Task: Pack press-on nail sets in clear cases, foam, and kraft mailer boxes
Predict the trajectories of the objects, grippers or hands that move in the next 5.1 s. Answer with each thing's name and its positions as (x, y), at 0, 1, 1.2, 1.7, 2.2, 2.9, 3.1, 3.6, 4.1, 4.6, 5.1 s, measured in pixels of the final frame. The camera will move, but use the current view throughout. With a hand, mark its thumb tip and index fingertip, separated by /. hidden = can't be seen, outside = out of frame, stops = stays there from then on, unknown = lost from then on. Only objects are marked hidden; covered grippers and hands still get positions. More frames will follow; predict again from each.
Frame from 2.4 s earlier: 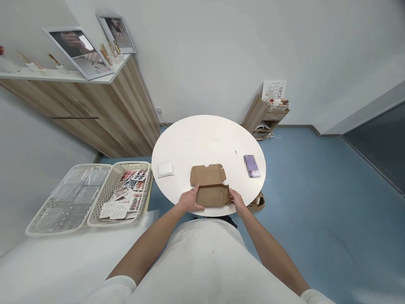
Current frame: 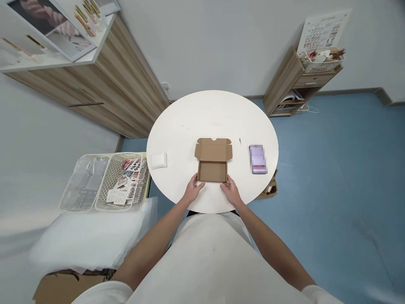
white foam-wrapped packet: (158, 160) (158, 160) (158, 160) (159, 160) (172, 174) (212, 172) (211, 171) (211, 172) (209, 178) stops
right hand: (222, 185)/(227, 174) (187, 184)/(186, 179) (170, 178)/(174, 173) (164, 164)/(171, 157) (177, 178)/(181, 172) (217, 178)/(218, 174) (218, 179)/(217, 173) (217, 181)/(214, 175) (223, 174)/(222, 169) (230, 156)/(230, 159) unknown

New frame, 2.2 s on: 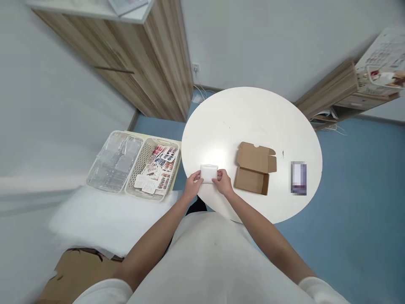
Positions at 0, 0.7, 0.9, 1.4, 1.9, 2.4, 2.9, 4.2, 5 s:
kraft mailer box: (254, 169) (254, 169) (254, 169) (254, 169) (254, 169) (251, 175) (250, 174) (253, 181) (250, 188)
white foam-wrapped packet: (209, 173) (253, 181) (251, 180) (250, 180) (251, 187) (251, 187) (251, 187) (251, 187) hidden
left hand: (202, 178)/(201, 170) (248, 188)/(244, 177) (248, 190)/(244, 179) (248, 193)/(244, 185) (241, 181)/(236, 176) (244, 163)/(235, 158) (244, 171)/(230, 158) (231, 165)/(238, 166) (243, 195)/(238, 188)
right hand: (214, 178)/(217, 172) (256, 188)/(257, 184) (255, 188)/(254, 182) (252, 190)/(249, 182) (266, 187)/(264, 181) (276, 169)/(269, 169) unknown

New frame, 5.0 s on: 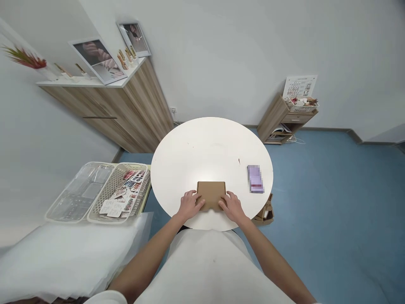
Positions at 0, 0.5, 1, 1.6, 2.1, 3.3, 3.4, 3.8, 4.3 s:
kraft mailer box: (211, 194) (211, 197) (210, 194) (208, 188) (206, 189) (204, 190) (204, 189) (204, 189) (202, 198)
left hand: (203, 201)/(202, 197) (201, 216)/(195, 195) (194, 196)/(198, 192) (191, 185)/(193, 191) (190, 183)/(193, 180) (190, 184)/(190, 183) (189, 182)/(189, 182) (193, 187)/(192, 185) (193, 201)/(192, 192)
right hand: (221, 202)/(221, 198) (220, 214)/(224, 196) (225, 195)/(222, 188) (222, 178)/(222, 186) (219, 178)/(220, 186) (219, 184)/(216, 179) (219, 185)/(217, 178) (218, 188)/(216, 181) (218, 203)/(218, 191)

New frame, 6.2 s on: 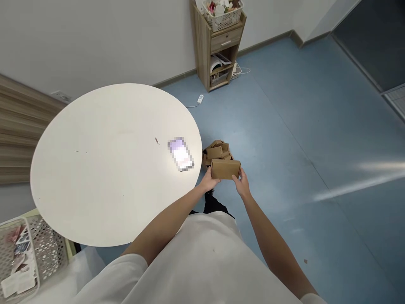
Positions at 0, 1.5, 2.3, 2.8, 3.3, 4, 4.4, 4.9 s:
blue press-on nail card: hidden hidden outside outside outside outside outside (36, 293)
left hand: (220, 180)/(214, 167) outside outside (4, 265)/(20, 253) (7, 279)/(18, 271) outside outside (22, 287)/(44, 264)
right hand: (233, 176)/(240, 167) outside/(43, 287) (6, 282)/(9, 265) (32, 260)/(23, 252) (23, 286)/(10, 284) outside outside (50, 276)/(64, 256)

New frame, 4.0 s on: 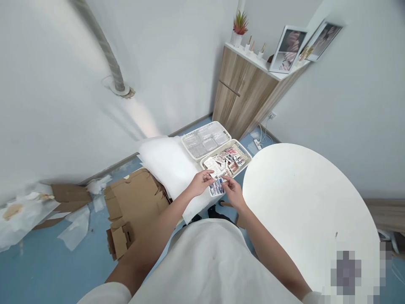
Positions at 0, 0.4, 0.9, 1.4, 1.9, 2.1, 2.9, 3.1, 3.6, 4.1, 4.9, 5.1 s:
blue press-on nail card: (216, 187) (227, 202) (271, 226) (319, 247) (321, 235) (306, 226) (255, 191) (253, 189) (255, 186) (257, 183) (255, 180) (255, 180)
left hand: (216, 180)/(215, 173) (218, 185)/(219, 182) (264, 209)/(263, 205) (316, 237)/(311, 237) (313, 233)/(305, 232) (298, 221)/(293, 221) (249, 195)/(250, 186) (248, 192)/(249, 185) (249, 189)/(249, 182) (248, 194)/(250, 189) (247, 190)/(250, 182) (247, 190)/(250, 182)
right hand: (224, 183)/(222, 178) (236, 201)/(235, 195) (281, 230)/(278, 222) (326, 247)/(318, 236) (322, 246)/(318, 239) (305, 237)/(309, 225) (250, 199)/(258, 190) (248, 195)/(256, 188) (251, 191)/(261, 185) (248, 197)/(253, 190) (248, 193)/(252, 186) (248, 193)/(252, 185)

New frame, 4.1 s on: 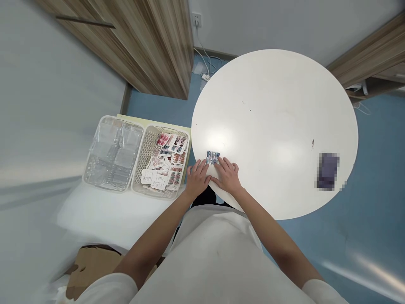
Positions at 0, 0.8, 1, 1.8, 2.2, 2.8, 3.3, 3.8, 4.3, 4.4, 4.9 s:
clear plastic case: hidden hidden hidden hidden hidden hidden (102, 177) (105, 174) (103, 178) (98, 177) (104, 219)
left hand: (210, 176)/(210, 166) (207, 173)/(206, 160) (207, 173)/(206, 160) (208, 209)/(204, 197) (176, 236)/(174, 220) (122, 224)/(122, 211) (97, 184)/(84, 177) (110, 181)/(93, 172) (95, 183)/(92, 179) (90, 184)/(86, 180) (89, 224)/(97, 216)
right hand: (212, 178)/(214, 165) (210, 174)/(211, 161) (210, 175)/(211, 161) (224, 210)/(216, 206) (197, 216)/(190, 213) (145, 204)/(142, 198) (111, 182)/(103, 170) (113, 182)/(107, 165) (110, 179)/(104, 169) (106, 181)/(100, 170) (116, 228)/(111, 221)

